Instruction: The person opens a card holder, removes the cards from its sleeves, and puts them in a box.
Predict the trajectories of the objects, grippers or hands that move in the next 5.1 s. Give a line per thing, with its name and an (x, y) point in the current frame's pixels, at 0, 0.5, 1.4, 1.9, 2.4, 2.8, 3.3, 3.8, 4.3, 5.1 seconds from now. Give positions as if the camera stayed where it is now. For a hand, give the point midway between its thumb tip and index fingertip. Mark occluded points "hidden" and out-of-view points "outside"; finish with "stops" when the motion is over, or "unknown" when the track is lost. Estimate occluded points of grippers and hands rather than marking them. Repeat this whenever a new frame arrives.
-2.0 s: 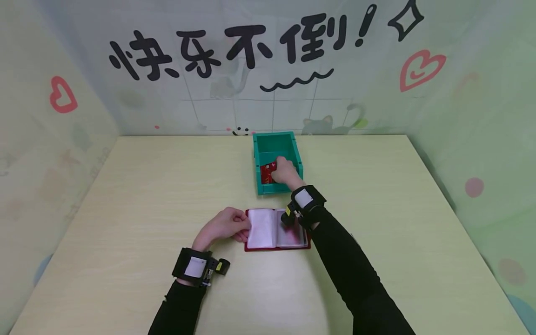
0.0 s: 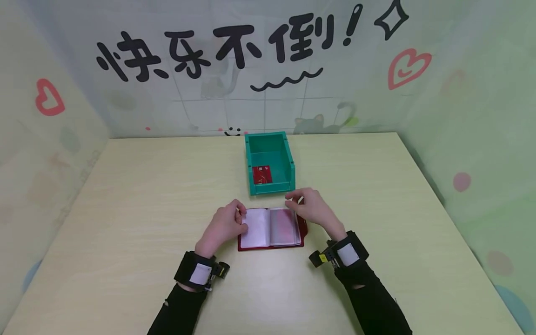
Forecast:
red VIP card: hidden hidden hidden hidden (280, 226) (278, 224) (262, 223) (256, 227) stops
left hand: (244, 218) (274, 224) (264, 214) (256, 215) (266, 220) (265, 221) (261, 211) (247, 222) stops
right hand: (281, 199) (281, 207) (281, 207) (280, 209) (277, 210) (280, 206) (264, 215) (262, 219) stops

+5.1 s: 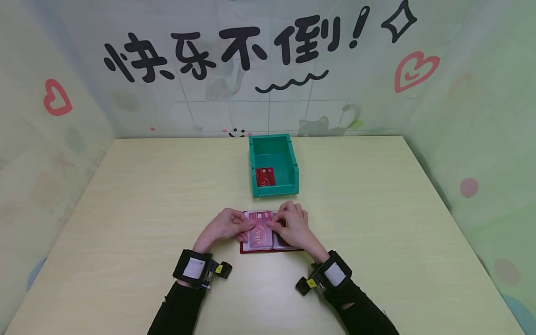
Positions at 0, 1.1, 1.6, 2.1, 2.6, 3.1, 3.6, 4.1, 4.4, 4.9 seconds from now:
red VIP card: (260, 229) (261, 229) (266, 229) (279, 227) (288, 204) (272, 172) (265, 171) (265, 178) stops
right hand: (267, 223) (268, 222) (273, 222) (283, 219) (291, 198) (275, 170) (270, 169) (268, 173) stops

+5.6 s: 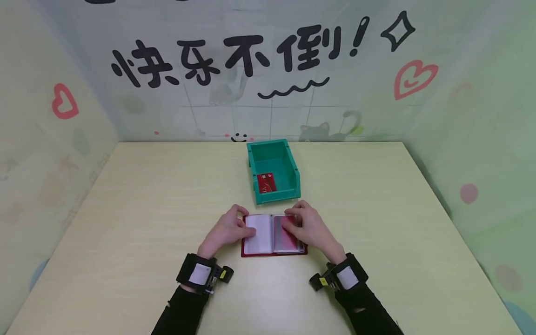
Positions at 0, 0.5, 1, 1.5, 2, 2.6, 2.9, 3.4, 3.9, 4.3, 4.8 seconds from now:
red VIP card: hidden (286, 232) (286, 232) (284, 231) (272, 233) (260, 233) (260, 234) (261, 234) (269, 233) (285, 222) (278, 180)
left hand: (249, 221) (271, 227) (277, 231) (275, 223) (266, 212) (247, 224) stops
right hand: (279, 217) (282, 218) (284, 214) (287, 209) (273, 221) (264, 226) (265, 231) (266, 227) (274, 224) (288, 212) (280, 172)

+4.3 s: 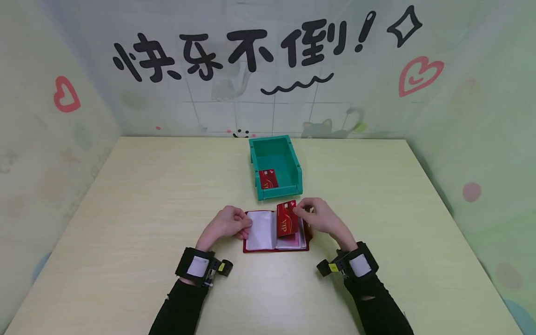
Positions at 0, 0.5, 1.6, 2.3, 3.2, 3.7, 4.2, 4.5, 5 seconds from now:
red VIP card: (287, 219) (280, 177) (268, 180) stops
red VIP card: hidden hidden hidden hidden (288, 231) (285, 230) (285, 227) (280, 226) (278, 226)
left hand: (248, 222) (248, 222) (248, 222) (247, 218) (274, 229) (277, 228) (277, 227) (280, 211) (281, 211)
right hand: (289, 209) (283, 169) (272, 185) (284, 216) (287, 215) (289, 210) (288, 207) (284, 208) (281, 206)

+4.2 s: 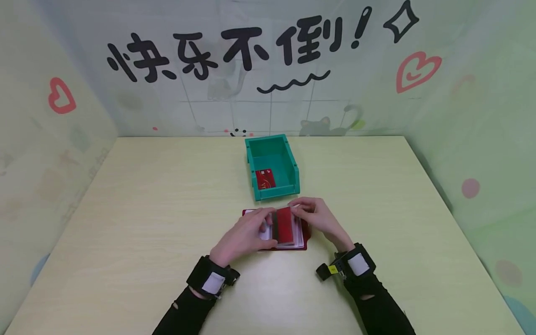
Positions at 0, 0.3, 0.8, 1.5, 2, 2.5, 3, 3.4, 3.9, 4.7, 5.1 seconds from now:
red VIP card: (283, 226) (278, 225) (276, 225) (259, 227) (259, 229) (260, 229) (269, 228) (279, 224) (280, 184) (265, 177) (264, 180)
left hand: (275, 226) (278, 210) (279, 210) (255, 212) (249, 226) stops
right hand: (286, 206) (282, 207) (279, 205) (285, 211) (266, 219) (264, 225) (273, 220) (282, 214) (281, 173) (266, 172) (265, 184)

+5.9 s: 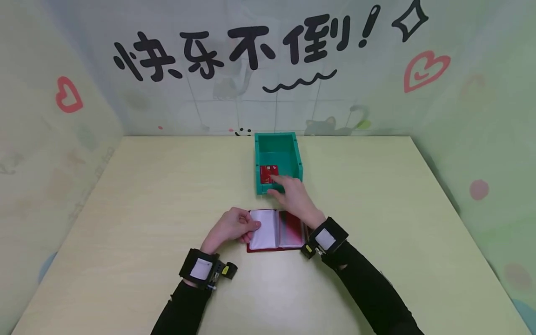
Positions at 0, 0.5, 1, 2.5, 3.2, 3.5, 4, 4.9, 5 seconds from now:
red VIP card: hidden (291, 228) (291, 228) (270, 226) (271, 228) (274, 228) (284, 228) (281, 176) (277, 173)
left hand: (254, 225) (278, 220) (285, 224) (258, 217) stops
right hand: (267, 185) (291, 210) (294, 209) (272, 216) (274, 215) (277, 213) (284, 210) (281, 160) (278, 157)

